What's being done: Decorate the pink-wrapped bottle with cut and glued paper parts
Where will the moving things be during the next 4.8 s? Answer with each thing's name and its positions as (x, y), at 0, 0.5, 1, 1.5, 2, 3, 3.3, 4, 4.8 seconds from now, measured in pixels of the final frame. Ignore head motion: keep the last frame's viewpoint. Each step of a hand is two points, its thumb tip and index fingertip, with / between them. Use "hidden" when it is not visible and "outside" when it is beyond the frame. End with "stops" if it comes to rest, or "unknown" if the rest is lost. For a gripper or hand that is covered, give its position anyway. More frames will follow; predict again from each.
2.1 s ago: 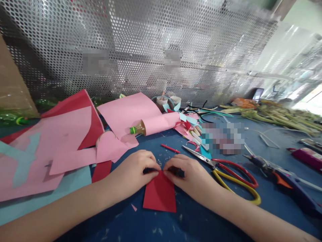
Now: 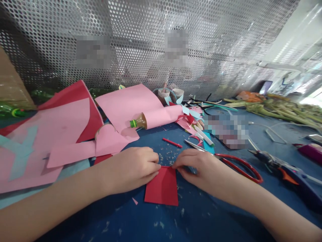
small red paper rectangle: (162, 186) (160, 187) (160, 188) (161, 187) (164, 182) (166, 188) (167, 192) (169, 202) (169, 180)
left hand: (159, 171)/(157, 177) (157, 165)/(159, 171) (156, 164)/(157, 170) (155, 165)/(157, 170) (164, 164)/(164, 166) (163, 168)/(164, 167) (164, 171)/(163, 170) (168, 175)/(165, 178) (161, 165)/(170, 167)
right hand: (180, 167)/(171, 170) (174, 167)/(171, 171) (173, 169)/(171, 174) (172, 168)/(170, 173) (175, 162)/(172, 168) (173, 165)/(168, 168) (172, 166)/(166, 170) (172, 174)/(168, 177) (178, 165)/(174, 166)

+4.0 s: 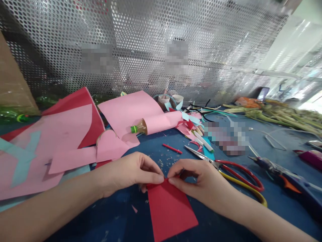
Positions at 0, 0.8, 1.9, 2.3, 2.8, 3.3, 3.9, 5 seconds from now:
small red paper rectangle: (170, 209) (170, 187) (171, 199) (169, 196) (167, 199) (165, 197) (165, 200) (163, 193)
left hand: (168, 182)/(165, 184) (162, 171)/(171, 173) (170, 173)/(169, 173) (165, 172)/(166, 174) (158, 175)/(166, 180) (161, 174)/(170, 182) (163, 176)/(167, 177) (160, 173)/(161, 172)
right hand: (172, 180)/(168, 183) (178, 172)/(175, 173) (175, 173)/(171, 175) (174, 173)/(168, 175) (172, 176)/(168, 180) (170, 177)/(174, 178) (171, 178)/(171, 181) (170, 173)/(166, 174)

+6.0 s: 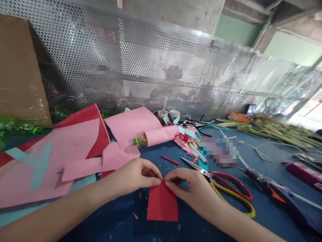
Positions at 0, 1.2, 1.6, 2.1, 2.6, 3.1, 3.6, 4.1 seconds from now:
left hand: (161, 183)/(163, 182) (159, 176)/(163, 177) (166, 181)/(163, 183) (163, 184)/(163, 184) (162, 187)/(161, 186) (159, 188)/(162, 194) (160, 185)/(163, 193) (161, 180)/(164, 182)
right hand: (169, 183)/(164, 185) (171, 177)/(164, 180) (170, 181)/(163, 183) (170, 181)/(167, 184) (168, 183)/(167, 187) (167, 189)/(164, 192) (167, 186)/(164, 191) (169, 180)/(166, 187)

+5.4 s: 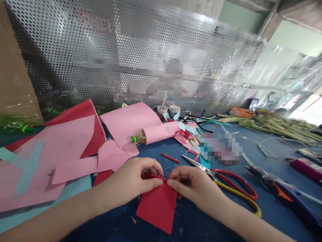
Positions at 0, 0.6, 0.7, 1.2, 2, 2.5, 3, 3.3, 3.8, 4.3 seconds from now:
small red paper rectangle: (159, 204) (162, 207) (162, 207) (163, 205) (163, 201) (164, 198) (172, 178) (174, 184) (164, 163) (170, 174)
left hand: (161, 181)/(162, 179) (164, 179)/(163, 181) (163, 180)/(163, 182) (162, 182)/(163, 181) (160, 179)/(165, 182) (161, 178)/(164, 178) (163, 177)/(162, 176) (166, 174)/(161, 172) (167, 169)/(164, 162) (169, 174)/(163, 173)
right hand: (166, 181)/(170, 188) (168, 182)/(169, 188) (168, 182)/(169, 188) (171, 181)/(167, 183) (171, 180)/(168, 183) (171, 178)/(167, 180) (171, 170)/(171, 168) (170, 174)/(166, 165) (171, 168)/(173, 170) (168, 172)/(171, 171)

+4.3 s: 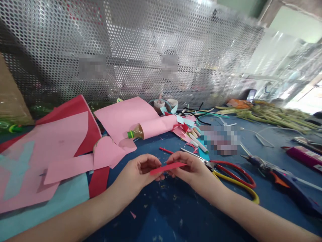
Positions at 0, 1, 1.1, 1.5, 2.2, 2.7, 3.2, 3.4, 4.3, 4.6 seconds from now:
small red paper rectangle: (168, 168) (156, 158) (157, 156) (160, 152) (158, 155) (157, 157) (160, 165) stops
left hand: (167, 168)/(160, 168) (163, 166)/(164, 165) (164, 168)/(166, 166) (167, 168)/(167, 161) (166, 170)/(165, 164) (168, 171)/(167, 166) (154, 173)/(156, 167) (157, 182)/(157, 185) (154, 177)/(154, 184) (155, 176)/(158, 185)
right hand: (166, 167)/(169, 166) (169, 172)/(163, 172) (169, 170)/(164, 171) (170, 165)/(170, 169) (170, 166)/(171, 166) (169, 170)/(167, 169) (170, 177)/(166, 178) stops

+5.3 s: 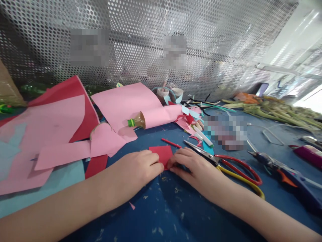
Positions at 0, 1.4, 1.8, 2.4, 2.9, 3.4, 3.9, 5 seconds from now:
small red paper rectangle: (162, 157) (158, 158) (158, 155) (158, 157) (164, 163) (164, 162) (164, 161) (166, 159)
left hand: (156, 169)/(157, 177) (156, 173)/(154, 175) (157, 167)/(154, 171) (159, 170)/(157, 174) (160, 174)/(159, 181) (160, 175)/(159, 181) (159, 172)/(159, 179) (157, 169)/(158, 175)
right hand: (172, 168)/(169, 173) (168, 167)/(165, 170) (168, 166)/(165, 168) (169, 166)/(165, 170) (171, 174)/(172, 180) (173, 174)/(169, 180) (172, 175)/(169, 180) (174, 171)/(171, 175)

